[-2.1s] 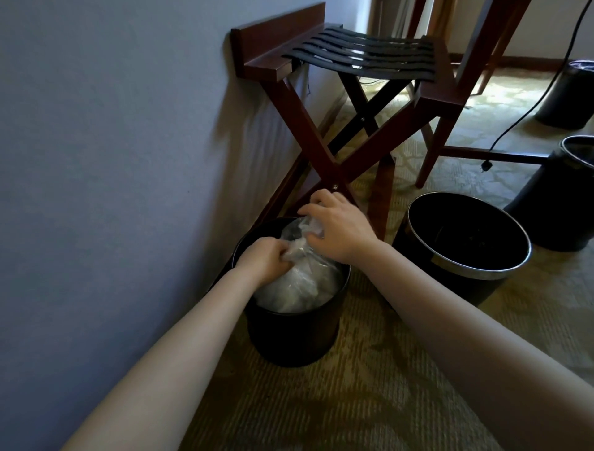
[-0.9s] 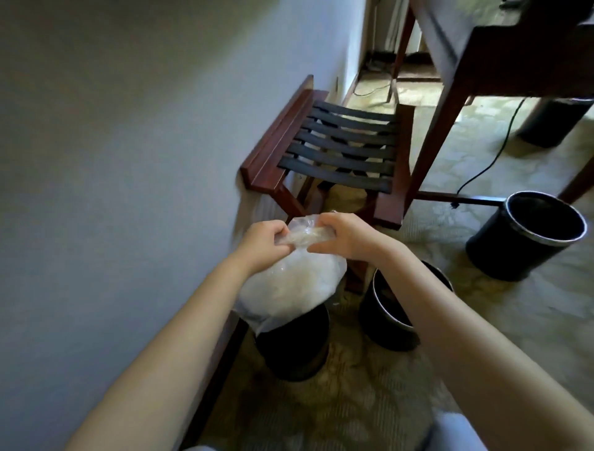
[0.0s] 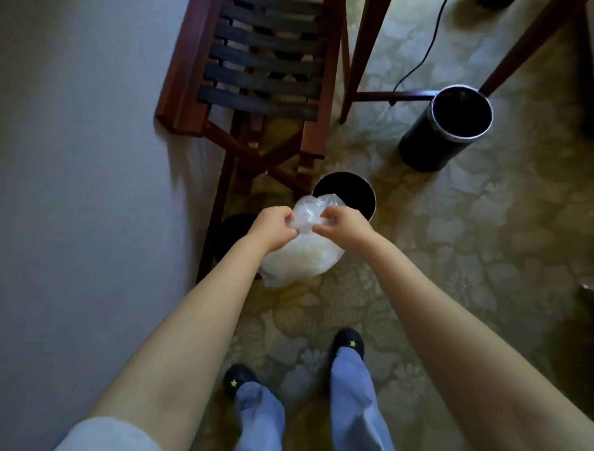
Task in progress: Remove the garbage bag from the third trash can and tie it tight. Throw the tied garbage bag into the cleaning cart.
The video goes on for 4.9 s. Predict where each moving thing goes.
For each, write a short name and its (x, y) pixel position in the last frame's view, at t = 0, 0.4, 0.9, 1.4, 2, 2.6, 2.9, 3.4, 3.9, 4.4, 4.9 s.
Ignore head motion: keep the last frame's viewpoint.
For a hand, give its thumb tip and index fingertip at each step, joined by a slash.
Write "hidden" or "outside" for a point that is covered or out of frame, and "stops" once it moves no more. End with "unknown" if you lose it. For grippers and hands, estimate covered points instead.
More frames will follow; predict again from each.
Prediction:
filled translucent garbage bag: (303, 249) (296, 295) (232, 318) stops
left hand: (296, 229)/(293, 226) (284, 288)/(282, 288) (215, 323)/(217, 319) (204, 307)/(203, 306) (166, 342)/(161, 336) unknown
right hand: (312, 225)/(320, 220) (299, 281)/(300, 274) (237, 325)/(234, 312) (218, 303)/(218, 296) (171, 315)/(172, 305) unknown

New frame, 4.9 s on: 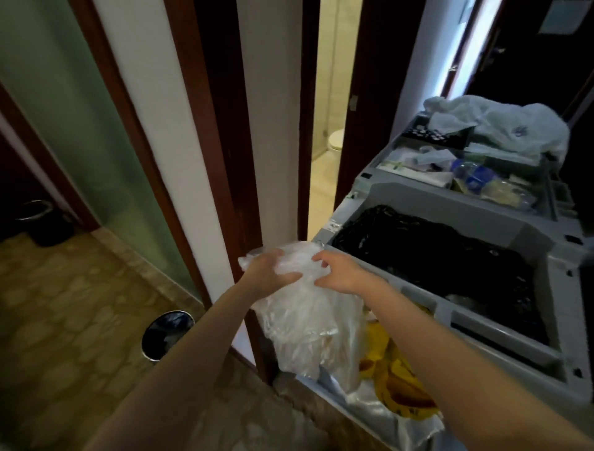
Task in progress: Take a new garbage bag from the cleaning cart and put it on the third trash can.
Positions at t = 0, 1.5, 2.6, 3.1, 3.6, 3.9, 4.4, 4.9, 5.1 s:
empty clear plastic bin liner: (302, 298) outside hidden hidden hidden hidden hidden hidden hidden
left hand: (298, 270)/(282, 251) outside unknown
right hand: (313, 280)/(312, 257) outside unknown

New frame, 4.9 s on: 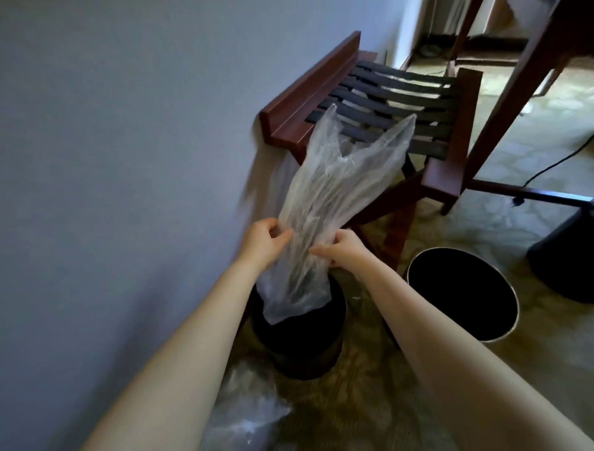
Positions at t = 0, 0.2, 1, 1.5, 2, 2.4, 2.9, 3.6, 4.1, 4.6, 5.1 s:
empty clear plastic bin liner: (316, 216) (313, 236) (303, 271) (297, 283) (299, 284) (303, 291) (306, 294) (298, 293) (302, 291) (298, 302) (308, 291)
left hand: (291, 231)/(281, 240) (291, 252)/(282, 262) (291, 298)/(282, 286) (286, 269)/(283, 270) (263, 262)/(261, 265) (290, 274)/(288, 267) (290, 249)/(284, 267) (268, 280)/(263, 281) (334, 346)/(325, 320) (289, 307)/(289, 315) (330, 313)/(337, 312)
right hand: (308, 248)/(313, 243) (307, 266)/(309, 258) (313, 272)/(313, 270) (304, 266)/(306, 263) (332, 256)/(361, 224) (308, 270)/(297, 234) (325, 260)/(324, 261) (317, 276)/(323, 286) (335, 254)/(334, 262) (310, 284)/(313, 266) (345, 319)/(349, 328)

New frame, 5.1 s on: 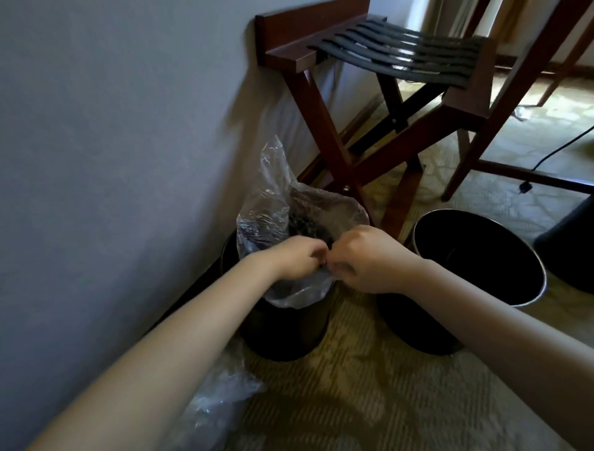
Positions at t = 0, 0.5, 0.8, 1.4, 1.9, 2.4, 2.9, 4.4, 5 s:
empty clear plastic bin liner: (295, 231) (275, 241) (274, 241) (288, 279) (290, 276) (282, 265) (275, 258) (282, 269) (283, 266)
left hand: (321, 262)/(329, 263) (243, 270)/(228, 263) (287, 329)/(273, 290) (247, 350)/(242, 344) (256, 336)/(253, 313) (258, 266)/(256, 259) (254, 242)/(248, 219) (247, 262)/(237, 275) (306, 301)/(273, 317)
right hand: (339, 264)/(344, 274) (329, 266)/(332, 269) (319, 286)/(320, 280) (336, 326)/(325, 318) (330, 324)/(323, 293) (288, 272)/(286, 230) (274, 231)/(273, 186) (289, 318)/(288, 306) (323, 314)/(320, 286)

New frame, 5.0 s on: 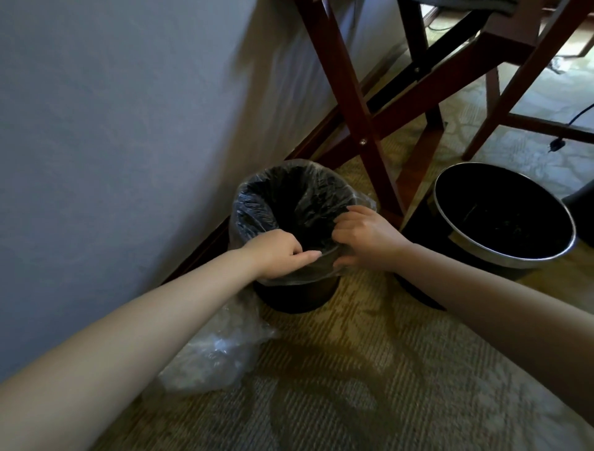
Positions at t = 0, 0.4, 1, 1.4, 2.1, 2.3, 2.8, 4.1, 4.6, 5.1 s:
empty clear plastic bin liner: (297, 219) (297, 215) (299, 215) (297, 221) (294, 221) (295, 220) (297, 216) (309, 212) stops
left hand: (321, 252)/(287, 267) (352, 231)/(329, 243) (354, 242)/(339, 248) (304, 272)/(296, 271) (276, 252)/(270, 253) (268, 222)/(269, 225) (262, 193)/(271, 189) (377, 164)/(377, 157) (461, 194)/(443, 170) (439, 200)/(428, 173)
right hand: (336, 267)/(334, 240) (368, 199)/(383, 200) (375, 215)/(379, 207) (334, 273)/(331, 244) (319, 203)/(308, 189) (299, 235)/(300, 231) (270, 247)/(273, 259) (405, 164)/(402, 153) (545, 190)/(547, 181) (560, 234)/(572, 218)

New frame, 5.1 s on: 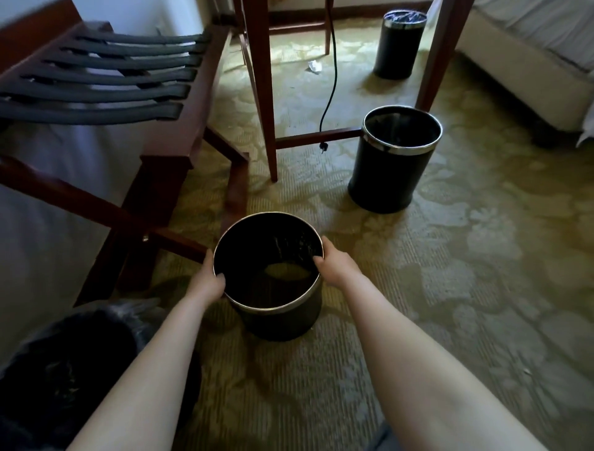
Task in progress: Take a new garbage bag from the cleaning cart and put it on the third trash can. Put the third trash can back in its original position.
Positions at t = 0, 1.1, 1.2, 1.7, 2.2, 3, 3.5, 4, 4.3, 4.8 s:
black trash can sleeve with chrome rim: (272, 275) (209, 260) (185, 261) outside outside (39, 409) (73, 404) (74, 397) stops
left hand: (226, 270)/(211, 246) (118, 245)/(146, 208) (83, 238)/(113, 208) outside outside outside (7, 429)/outside outside outside outside
right hand: (317, 255)/(325, 233) (310, 201)/(304, 167) (295, 186)/(286, 160) (60, 179)/(48, 127) outside (105, 333)/(106, 294) (121, 353)/(137, 313) outside outside outside

